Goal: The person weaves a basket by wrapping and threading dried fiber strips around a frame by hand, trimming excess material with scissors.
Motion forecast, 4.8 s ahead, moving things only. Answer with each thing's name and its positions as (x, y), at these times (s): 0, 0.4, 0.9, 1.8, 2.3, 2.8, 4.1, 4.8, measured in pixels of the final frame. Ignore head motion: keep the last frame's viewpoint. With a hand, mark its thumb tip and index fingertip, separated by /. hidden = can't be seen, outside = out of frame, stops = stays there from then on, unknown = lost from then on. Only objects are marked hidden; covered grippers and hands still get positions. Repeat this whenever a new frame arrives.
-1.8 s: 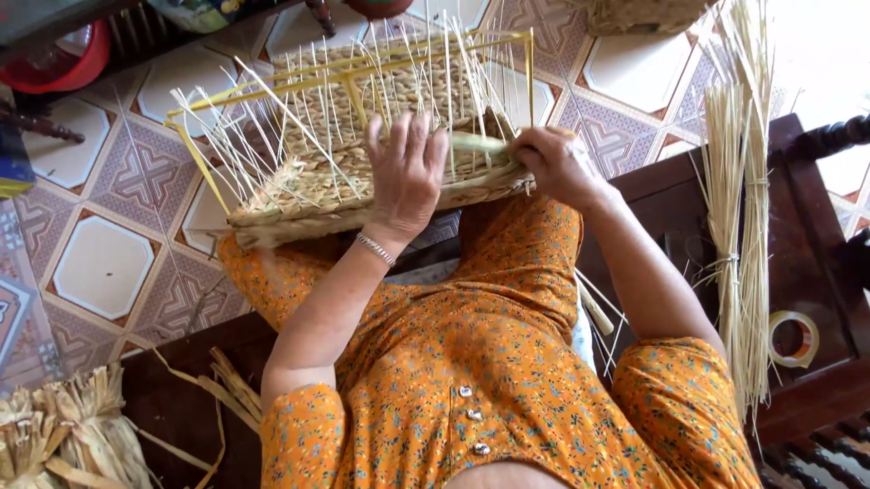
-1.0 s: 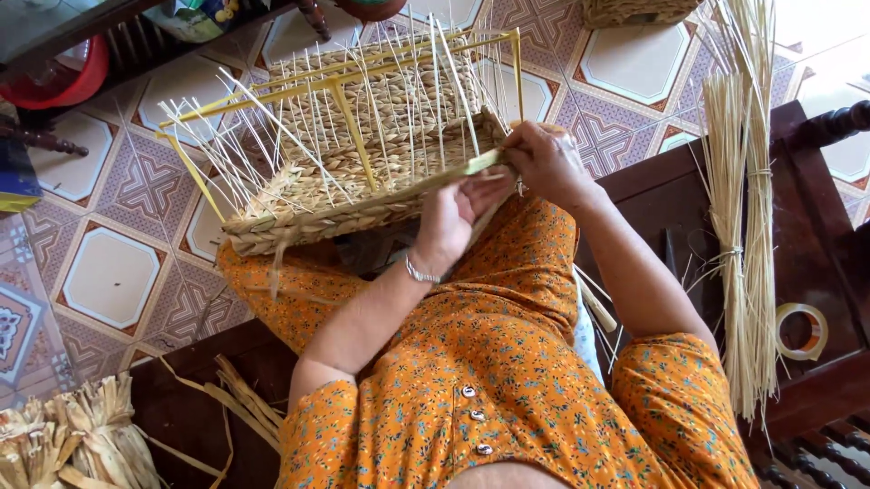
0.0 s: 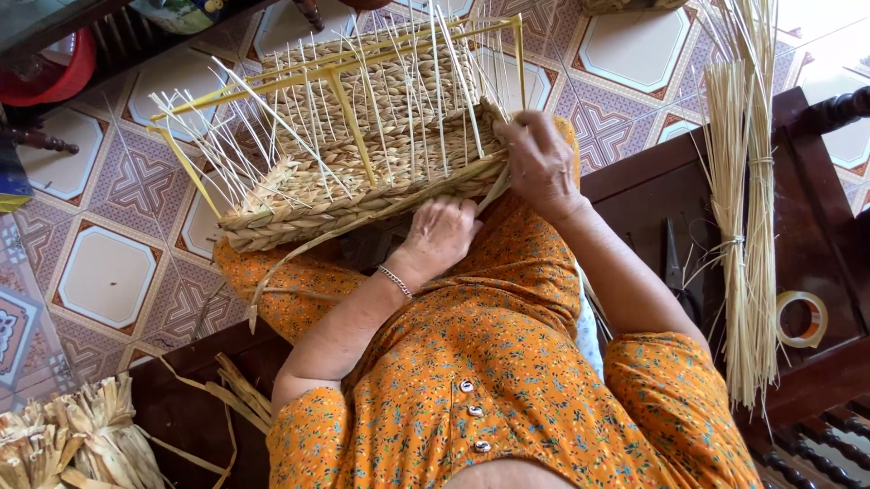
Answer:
long greenish fiber strip: (370, 219) hidden hidden (443, 207) (445, 204) (373, 154) (418, 201) (398, 211)
long tan fiber strip: (489, 197) (352, 171) (365, 171) (336, 227) (339, 229) (378, 175) (336, 255) (344, 210)
left hand: (474, 226)/(464, 210) (424, 148)/(430, 129) (477, 141)/(473, 130) (423, 187)/(426, 177) (418, 218)/(415, 202) (450, 190)/(456, 173) (406, 204)/(406, 201) (393, 224)/(387, 219)
right hand: (509, 139)/(505, 131) (496, 167)/(490, 154) (501, 160)/(499, 149) (486, 152)/(495, 148) (477, 147)/(472, 135) (477, 162)/(472, 151) (465, 160)/(477, 163) (461, 183)/(446, 169)

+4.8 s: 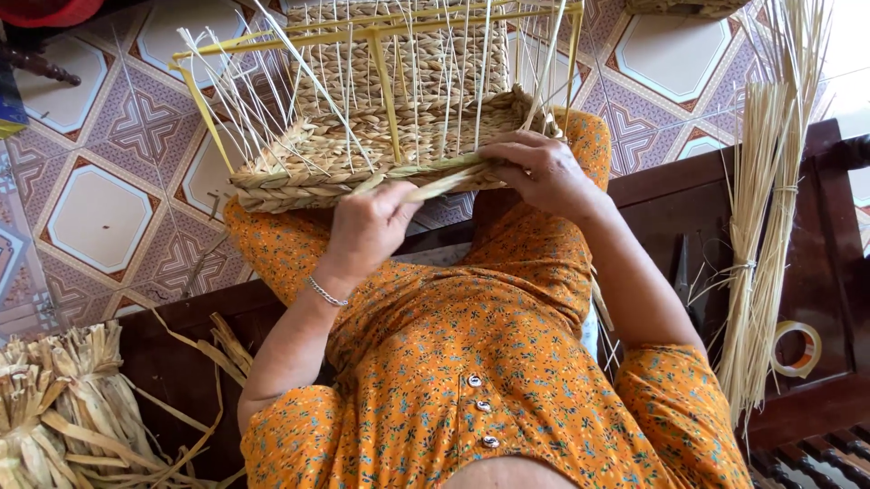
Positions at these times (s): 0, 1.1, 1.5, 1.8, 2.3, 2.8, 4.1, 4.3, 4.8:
long greenish fiber strip: (428, 189) (434, 122) (439, 219) (428, 227) (455, 242) (448, 239) (344, 224) (358, 227) (338, 255)
long tan fiber strip: (374, 181) (367, 160) (345, 201) (330, 229) (413, 199) (401, 196) hidden hidden (346, 232)
dried brown fiber strip: hidden hidden hidden hidden (192, 377) (236, 357) (359, 181) (363, 174) (345, 184)
left hand: (421, 202)/(416, 195) (445, 159)/(459, 171) (434, 181)/(430, 154) (414, 172)/(411, 167) (199, 294)/(195, 291) (219, 331)/(216, 335) (485, 164)/(477, 154) (485, 162)/(481, 158) (422, 214)/(425, 198)
right hand: (497, 168)/(483, 151) (489, 151)/(486, 143) (480, 163)/(481, 153) (489, 150)/(491, 145) (520, 146)/(521, 143) (514, 140)/(516, 137) (499, 170)/(502, 170) (502, 165)/(507, 163) (487, 142)/(478, 136)

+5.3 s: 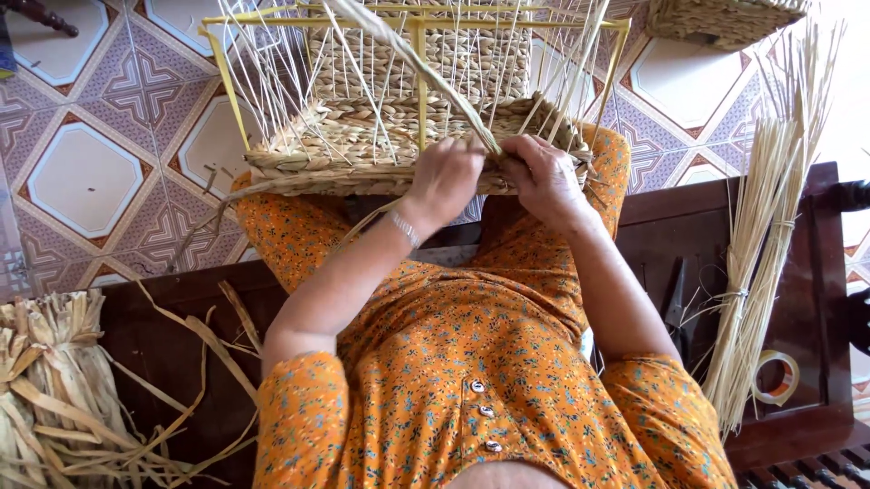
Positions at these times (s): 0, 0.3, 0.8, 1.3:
long tan fiber strip: (424, 71) (433, 79) (322, 158) (329, 184)
dried brown fiber strip: (347, 178) (359, 208) (335, 218) (343, 225)
left hand: (479, 152)/(477, 147) (482, 150)/(480, 153) (432, 166)/(437, 152) (426, 212)/(427, 188)
right hand: (506, 160)/(504, 147) (507, 154)/(505, 144) (489, 163)/(488, 158) (481, 148)/(489, 135)

